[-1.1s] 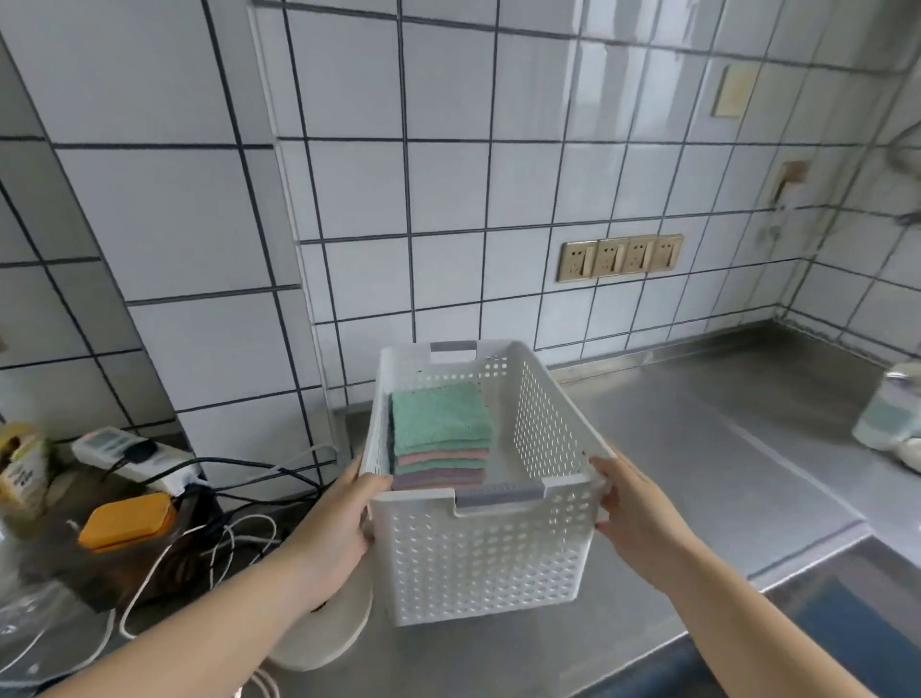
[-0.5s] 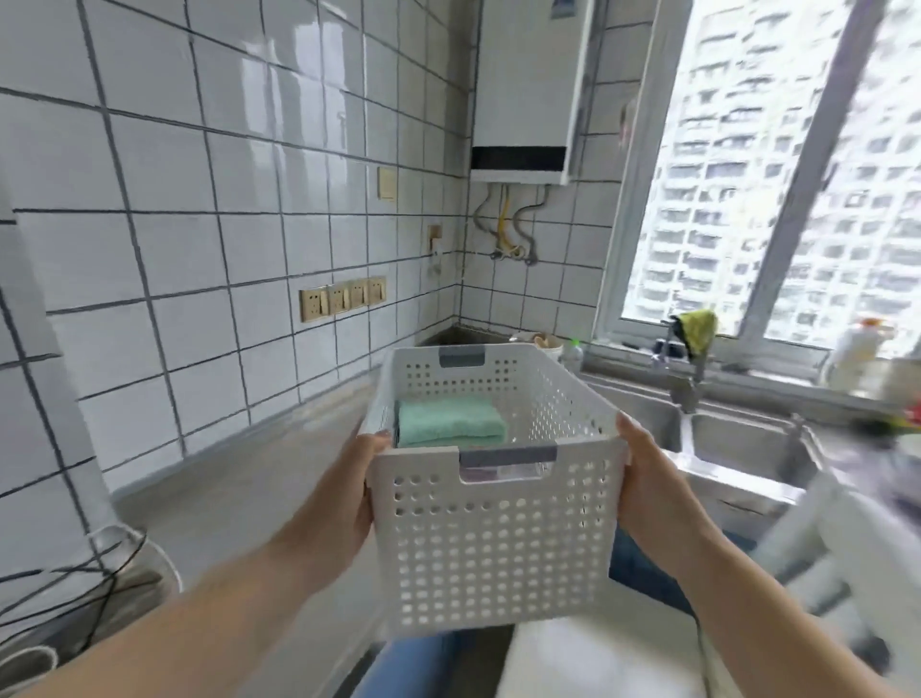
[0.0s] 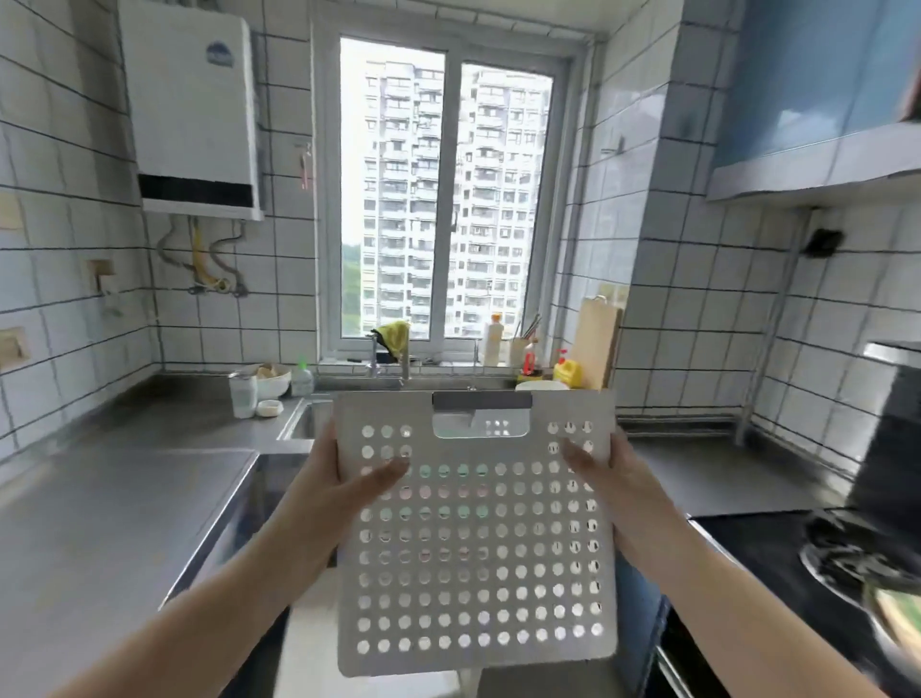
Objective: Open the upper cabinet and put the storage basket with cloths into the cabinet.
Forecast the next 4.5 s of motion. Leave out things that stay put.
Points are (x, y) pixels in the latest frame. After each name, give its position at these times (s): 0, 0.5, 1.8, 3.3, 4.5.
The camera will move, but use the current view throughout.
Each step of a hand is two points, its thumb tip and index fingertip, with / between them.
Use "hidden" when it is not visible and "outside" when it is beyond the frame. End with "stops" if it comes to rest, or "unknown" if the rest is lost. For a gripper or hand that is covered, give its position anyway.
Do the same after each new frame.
white perforated storage basket with folded cloths: (476, 530) outside outside outside outside
left hand: (411, 467)/(388, 422) outside/(913, 268) outside outside outside
right hand: (558, 444)/(561, 417) outside outside outside outside

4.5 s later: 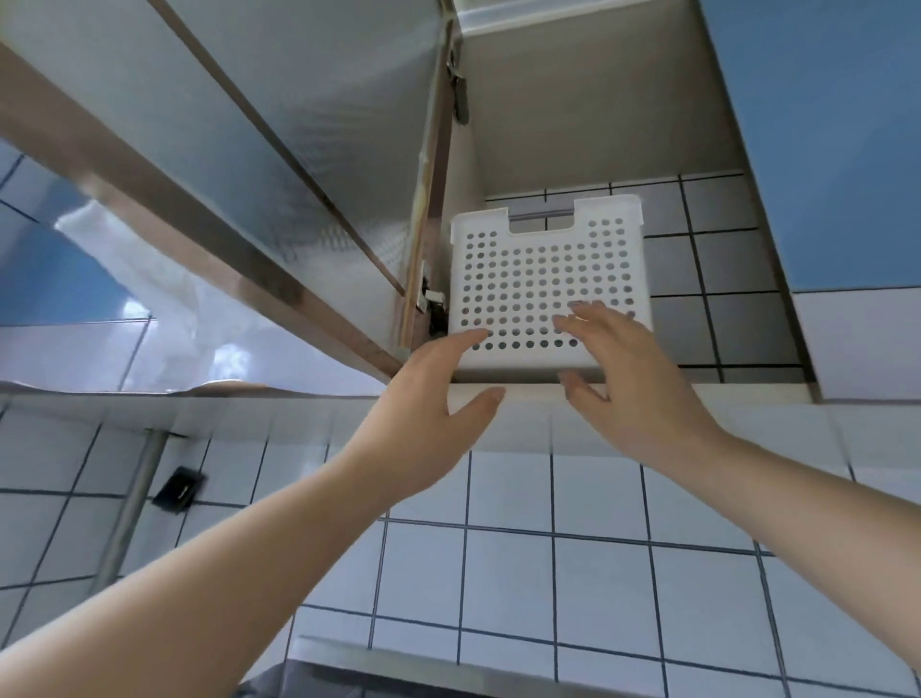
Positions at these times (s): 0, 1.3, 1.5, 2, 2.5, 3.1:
white perforated storage basket with folded cloths: (548, 288) (686, 218) hidden hidden hidden hidden
blue cabinet door with white bottom strip: (281, 158) (472, 84) (594, 143) (593, 177) (612, 177) (641, 176)
left hand: (497, 381)/(488, 322) (552, 388)/(511, 264) (667, 430)/(656, 317) (655, 454)/(680, 351) (667, 463)/(679, 362) (662, 463)/(676, 367)
right hand: (561, 370)/(551, 315) (612, 540)/(517, 437) (783, 488)/(692, 397) (828, 490)/(785, 389) (808, 494)/(765, 409) (801, 495)/(757, 420)

